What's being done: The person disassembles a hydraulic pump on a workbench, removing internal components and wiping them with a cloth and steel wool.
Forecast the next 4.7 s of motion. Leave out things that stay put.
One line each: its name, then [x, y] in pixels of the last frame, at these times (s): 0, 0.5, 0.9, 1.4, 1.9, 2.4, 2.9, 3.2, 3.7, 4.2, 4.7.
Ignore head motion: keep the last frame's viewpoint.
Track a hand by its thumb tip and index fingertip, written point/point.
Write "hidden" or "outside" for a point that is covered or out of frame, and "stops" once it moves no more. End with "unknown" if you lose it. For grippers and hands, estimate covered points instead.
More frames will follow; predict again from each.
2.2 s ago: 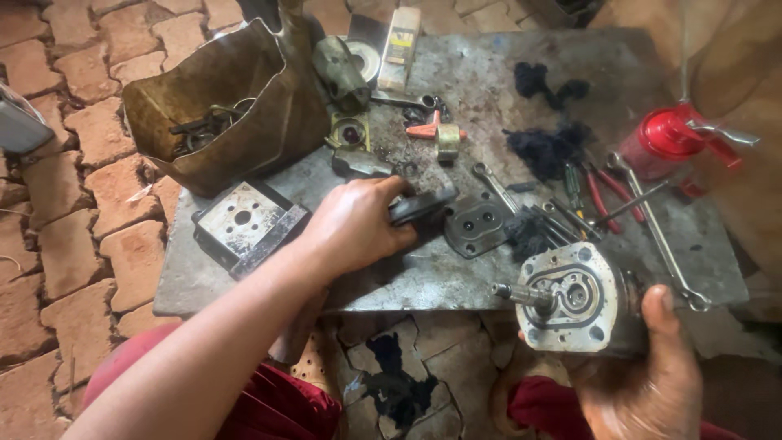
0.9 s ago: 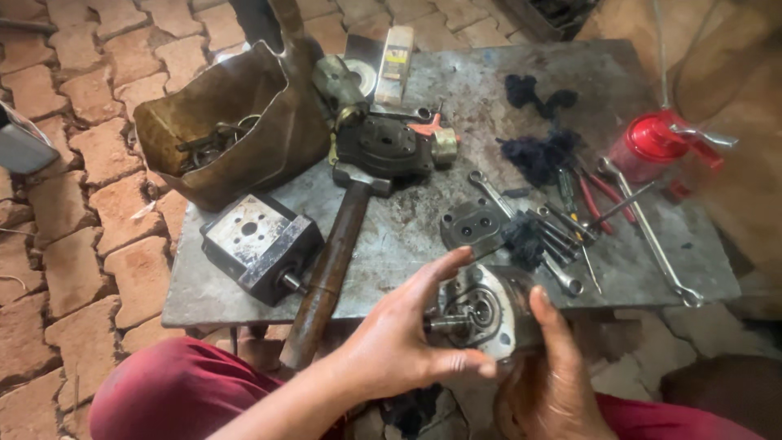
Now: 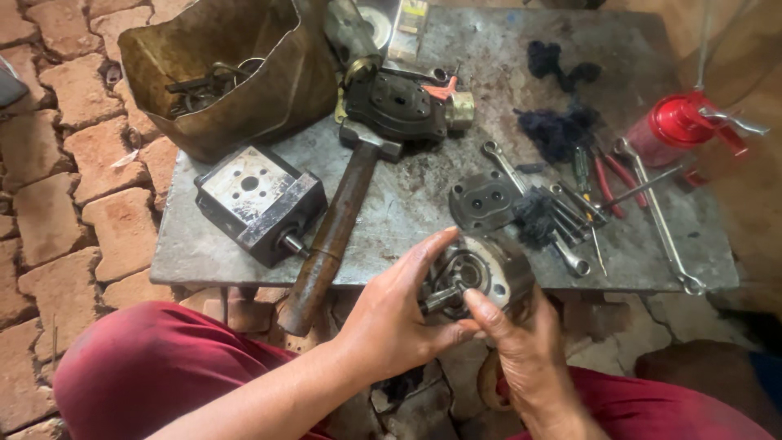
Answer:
metal pump housing with oval bore: [479, 279] [488, 273] [513, 238] [444, 243] [453, 240] [455, 244] [437, 250] [438, 254] [440, 249] [432, 235] [417, 232]
long steel gear shaft: [445, 297] [478, 283] [461, 265] hidden hidden hidden hidden hidden hidden [482, 221] [459, 217]
round metal bushing: hidden hidden hidden [449, 230] [451, 238] [453, 244] [442, 238] [452, 235] [463, 227] [548, 192] [516, 196]
left hand: [475, 329]/[449, 227] [477, 331]/[456, 221] [437, 279]/[441, 211] [450, 297]/[421, 184] [447, 301]/[433, 200] [448, 299]/[430, 200] [438, 299]/[424, 212] [439, 300]/[427, 213] [439, 297]/[425, 208] [432, 285]/[405, 188] [426, 275]/[398, 185]
right hand: [475, 297]/[484, 261] [506, 279]/[498, 248] [480, 278]/[547, 222] [448, 280]/[447, 235] [435, 285]/[446, 244] [439, 281]/[436, 243] [444, 286]/[419, 245] [435, 315]/[443, 238] [433, 310]/[454, 221] [454, 289]/[521, 187] [469, 235]/[505, 197]

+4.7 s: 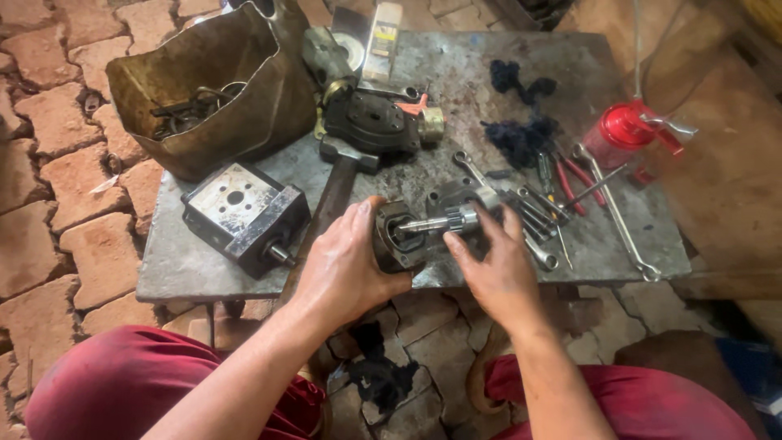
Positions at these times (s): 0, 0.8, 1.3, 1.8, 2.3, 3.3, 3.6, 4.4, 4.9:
metal pump housing with oval bore: [398, 237] [389, 237] [356, 188] [350, 191] [350, 194] [344, 191] [345, 194] [344, 192] [380, 210]
long steel gear shaft: [437, 224] [452, 223] [458, 226] [450, 229] [443, 236] [432, 237] [440, 237] stops
round metal bushing: [489, 202] hidden hidden hidden hidden [481, 236] [489, 235] [477, 235] [477, 235]
left hand: [408, 277]/[378, 194] [393, 284]/[367, 192] [346, 208]/[323, 160] [312, 181]/[340, 184] [321, 185]/[337, 183] [312, 183]/[331, 179] [313, 184]/[334, 180] [314, 188]/[329, 186] [344, 198]/[368, 203]
right hand: [448, 240]/[479, 203] [458, 242]/[464, 219] [460, 250]/[471, 216] [450, 248]/[469, 211] [452, 260]/[470, 227] [466, 250]/[473, 227] [473, 247]/[472, 224] [474, 235]/[490, 212] [441, 253]/[454, 223]

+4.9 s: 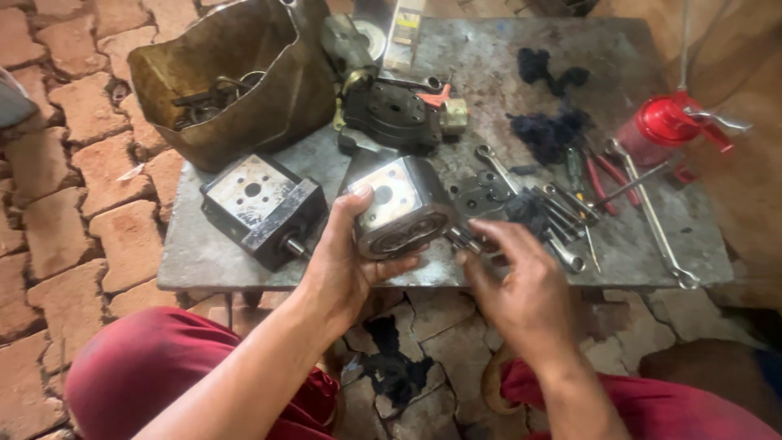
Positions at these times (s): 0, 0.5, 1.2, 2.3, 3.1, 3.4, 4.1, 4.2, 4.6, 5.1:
metal pump housing with oval bore: [398, 208] [411, 210] [430, 219] [451, 248] [453, 250] [411, 217] [379, 206] [379, 206] [392, 207] [394, 202]
steel rod with disc head: [632, 183] [632, 183] [632, 183] [632, 183] [632, 183] [632, 183] [664, 184] [665, 175] [651, 155] [481, 206]
left hand: [362, 194]/[386, 199] [384, 205]/[399, 204] [432, 247]/[399, 185] [459, 301]/[433, 191] [446, 289]/[428, 199] [383, 207]/[407, 195] [334, 186]/[398, 198] [334, 185]/[396, 197] [349, 186]/[406, 196] [344, 182]/[416, 193]
right hand: [460, 254]/[475, 223] [402, 292]/[419, 239] [423, 290]/[432, 239] [474, 301]/[479, 244] [469, 297]/[487, 217] [551, 227]/[583, 196] [673, 178]/[672, 180] [689, 186]/[702, 183] [617, 213]/[635, 178] [480, 223]/[507, 166]

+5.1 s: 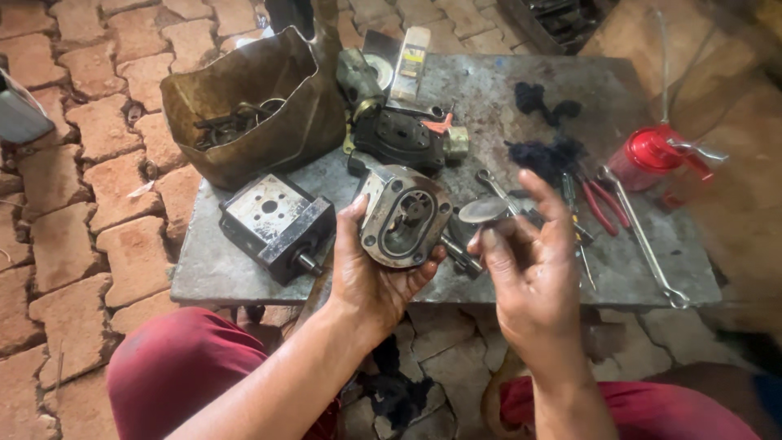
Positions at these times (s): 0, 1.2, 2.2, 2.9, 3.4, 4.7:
metal pump housing with oval bore: [402, 216] [416, 219] [419, 206] [431, 261] [428, 270] [309, 181]
steel rod with disc head: [484, 222] [513, 297] [576, 273] [572, 313] hidden hidden
dark wad of steel wool: [531, 234] [531, 234] [531, 234] [531, 234] [531, 234] [638, 171]
left hand: [356, 196]/[422, 208] [368, 197]/[440, 217] [369, 193]/[433, 209] [434, 301]/[405, 215] [429, 308]/[413, 222] [312, 206]/[312, 164]
right hand: [484, 237]/[509, 186] [567, 323]/[613, 288] [624, 305]/[682, 280] [587, 262]/[607, 227] [611, 223]/[605, 188] [644, 187]/[641, 155]

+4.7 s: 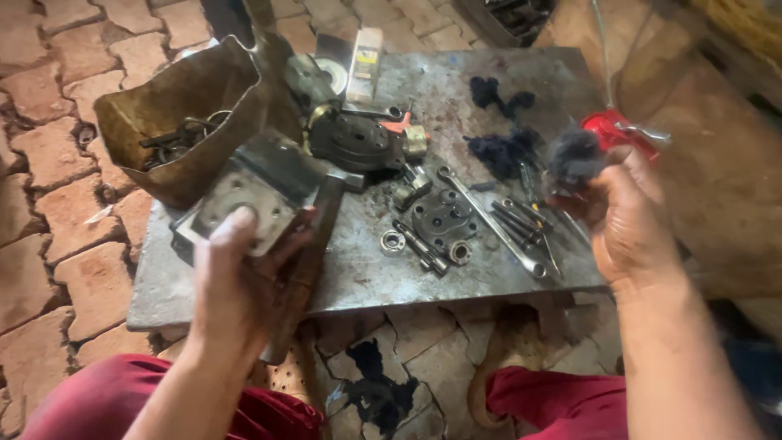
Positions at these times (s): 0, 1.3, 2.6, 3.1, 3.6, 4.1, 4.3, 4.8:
metal pump housing with oval bore: [254, 198] [384, 260] [402, 266] [404, 278] [169, 164] [100, 148] [113, 151] [135, 158]
dark wad of steel wool: [574, 161] [389, 250] [423, 228] [421, 228] [619, 145] [587, 179] [581, 179] [565, 184]
left hand: [254, 223]/[260, 180] [423, 306]/[362, 197] [409, 309]/[364, 224] [412, 326]/[365, 228] [192, 205]/[37, 191] [78, 171]/[76, 148] [93, 169]/[96, 152] [118, 173]/[125, 152]
right hand: [591, 176]/[585, 145] [390, 287]/[395, 252] [422, 247]/[431, 222] [427, 253]/[432, 217] [627, 163]/[634, 165] [617, 208]/[628, 204] [608, 212]/[622, 207] [592, 214]/[612, 205]

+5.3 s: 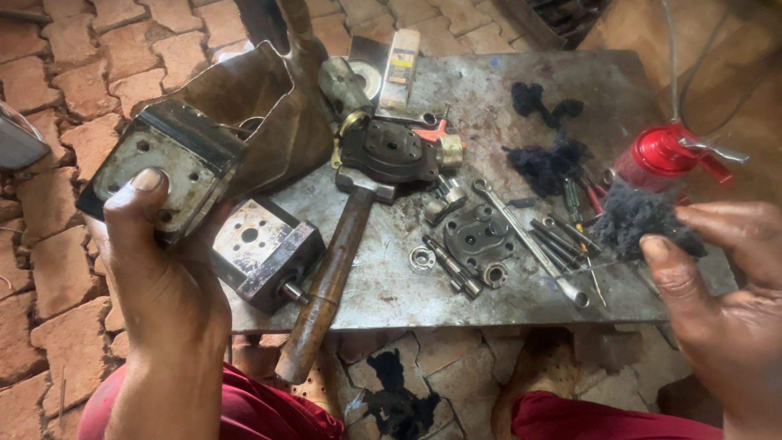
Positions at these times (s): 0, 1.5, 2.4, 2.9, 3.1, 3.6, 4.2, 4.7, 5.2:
metal pump housing with oval bore: [161, 171] [182, 185] [319, 236] [312, 229] [312, 217] [333, 244] [302, 215] [342, 223] [436, 253]
dark wad of steel wool: [643, 220] [604, 240] [630, 244] [627, 254] [626, 258] [616, 257] [604, 256] [573, 234] [507, 237]
left hand: [147, 190]/[150, 160] [161, 199]/[165, 174] [376, 278]/[201, 199] [361, 275]/[185, 190] [356, 270]/[198, 175] [385, 299]/[230, 210] [276, 231]/[313, 203] [310, 222]/[335, 217] [400, 233]/[442, 240]
right hand: [654, 246]/[679, 225] [620, 258]/[648, 240] [646, 279]/[671, 262] [640, 282]/[671, 266] [633, 276]/[663, 256] [627, 283]/[652, 262] [609, 276]/[635, 250] [580, 251]/[607, 225] [503, 259]/[533, 228]

